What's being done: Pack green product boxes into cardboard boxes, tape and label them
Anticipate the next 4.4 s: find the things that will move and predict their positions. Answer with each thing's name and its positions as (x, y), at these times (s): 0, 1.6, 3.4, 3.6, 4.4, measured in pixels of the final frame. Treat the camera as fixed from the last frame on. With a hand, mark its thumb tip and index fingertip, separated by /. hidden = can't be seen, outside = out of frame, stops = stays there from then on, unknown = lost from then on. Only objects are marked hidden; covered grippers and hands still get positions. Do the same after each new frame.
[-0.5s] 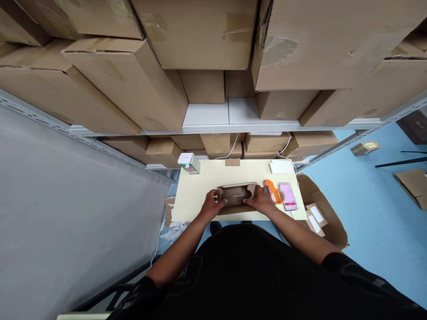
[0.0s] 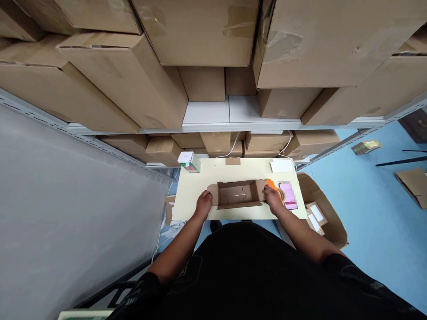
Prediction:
small brown cardboard box: (238, 194) (239, 199) (225, 230) (213, 270) outside
left hand: (211, 196)/(211, 198) (188, 184)/(184, 180) (207, 255)/(207, 249) (199, 317)/(198, 302) outside

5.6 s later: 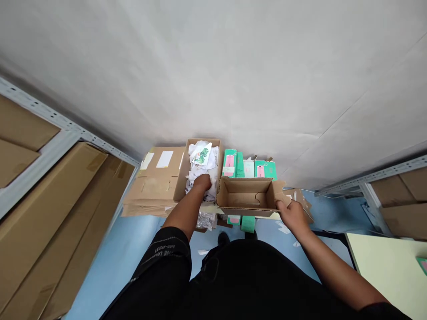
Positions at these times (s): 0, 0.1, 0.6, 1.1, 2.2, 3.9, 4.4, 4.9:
small brown cardboard box: (248, 196) (246, 196) (239, 195) (240, 196) (352, 271) outside stops
green and white product box: (423, 265) (423, 265) (423, 265) (423, 265) (423, 265) hidden outside outside
small crumpled white paper: hidden hidden (188, 153) (242, 198) (336, 263) outside stops
left hand: (213, 185)/(210, 180) (211, 181)/(210, 178) (195, 163)/(193, 163) (218, 186)/(220, 176) (314, 240)/(314, 232) unknown
right hand: (277, 200)/(277, 208) (275, 200)/(275, 209) (270, 200)/(269, 208) (272, 202)/(271, 210) (387, 319)/outside outside outside outside

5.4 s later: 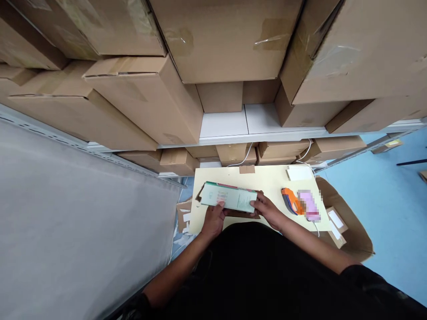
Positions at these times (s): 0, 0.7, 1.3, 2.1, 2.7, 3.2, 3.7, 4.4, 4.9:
small brown cardboard box: (237, 209) (237, 209) (237, 209) (237, 209) (237, 209) (236, 206) (237, 205) (243, 219) (227, 301)
green and white product box: (229, 197) (242, 203) (237, 201) (236, 201) (236, 203) (236, 203) (236, 203) (240, 216) (228, 301)
left hand: (222, 201)/(226, 193) (199, 199)/(206, 194) (218, 204)/(218, 205) (224, 207)/(222, 206) (210, 212)/(210, 206) (209, 215)/(213, 209) (217, 211)/(215, 206) (224, 244)/(225, 235) outside
right hand: (250, 202)/(246, 194) (263, 204)/(258, 201) (254, 199)/(257, 208) (249, 200)/(254, 198) (268, 210)/(266, 206) (265, 216)/(260, 205) (259, 209)/(257, 206) (261, 211)/(260, 208) (242, 262)/(244, 259)

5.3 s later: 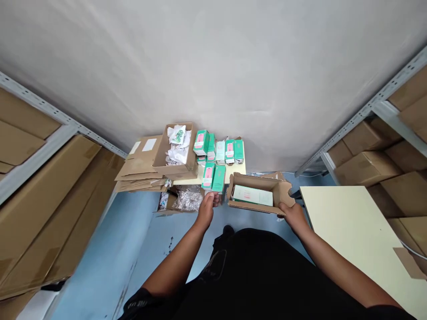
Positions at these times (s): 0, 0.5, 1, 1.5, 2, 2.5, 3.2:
small brown cardboard box: (256, 194) (231, 182) (228, 180) (229, 178) (225, 177) (223, 177) (227, 182)
green and white product box: (253, 196) (228, 184) (226, 181) (227, 178) (224, 178) (222, 179) hidden
large crumpled white paper: hidden hidden hidden (178, 152) (173, 146) (164, 134) (197, 165)
left hand: (212, 193)/(218, 194) (179, 158)/(179, 156) (184, 167)/(185, 161) (184, 161)/(185, 159) (174, 152)/(176, 147) (181, 147)/(183, 143) (221, 186)/(217, 190)
right hand: (279, 204)/(278, 207) (249, 191)/(249, 194) (245, 187)/(246, 192) (246, 184)/(247, 188) (243, 183)/(243, 187) (242, 183)/(242, 187) (246, 190)/(246, 193)

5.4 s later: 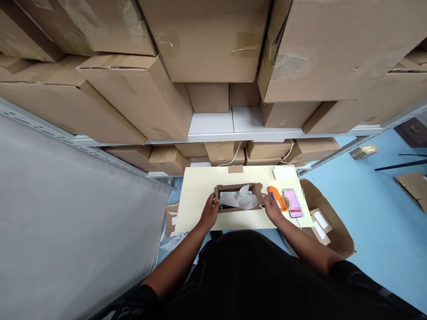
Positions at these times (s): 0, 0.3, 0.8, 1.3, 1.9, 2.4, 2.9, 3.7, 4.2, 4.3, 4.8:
orange and blue tape dispenser: (277, 198) (277, 198) (277, 198) (277, 198) (277, 198) (276, 195) (268, 188) (233, 196) stops
left hand: (217, 200)/(216, 193) (222, 213)/(221, 199) (227, 208)/(225, 200) (226, 201)/(217, 187) (223, 202)/(222, 198) (223, 202)/(222, 198) (224, 202)/(223, 198) (219, 195)/(221, 199) (222, 194)/(227, 196) (223, 192)/(228, 196) (221, 200)/(222, 201)
right hand: (264, 196)/(260, 194) (256, 213)/(255, 197) (251, 206)/(249, 197) (250, 199)/(253, 188) (251, 200)/(251, 194) (273, 204)/(274, 199) (273, 191)/(276, 187) (235, 198)/(240, 194) (237, 199)/(241, 194) stops

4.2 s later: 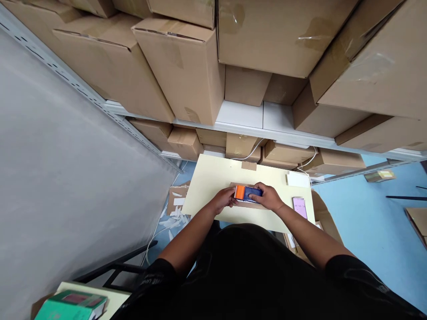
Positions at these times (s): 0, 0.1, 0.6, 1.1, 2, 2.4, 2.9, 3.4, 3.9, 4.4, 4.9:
orange and blue tape dispenser: (248, 193) (249, 192) (247, 195) (251, 197) (257, 187) (259, 185) (260, 186) (254, 193) stops
left hand: (236, 187)/(239, 191) (237, 186)/(241, 191) (233, 193)/(234, 194) (222, 192)/(224, 193) (227, 180)/(226, 182) (237, 202)/(231, 182) (232, 191)/(230, 185) (229, 187)/(227, 189) (228, 188)/(228, 191) (232, 198)/(233, 180) (238, 207)/(243, 183)
right hand: (251, 195)/(255, 192) (251, 195)/(255, 192) (251, 198)/(253, 193) (253, 199)/(256, 195) (259, 187)/(264, 186) (261, 185)/(266, 185) (260, 188)/(266, 187) (256, 194)/(260, 191) (253, 196)/(256, 192) stops

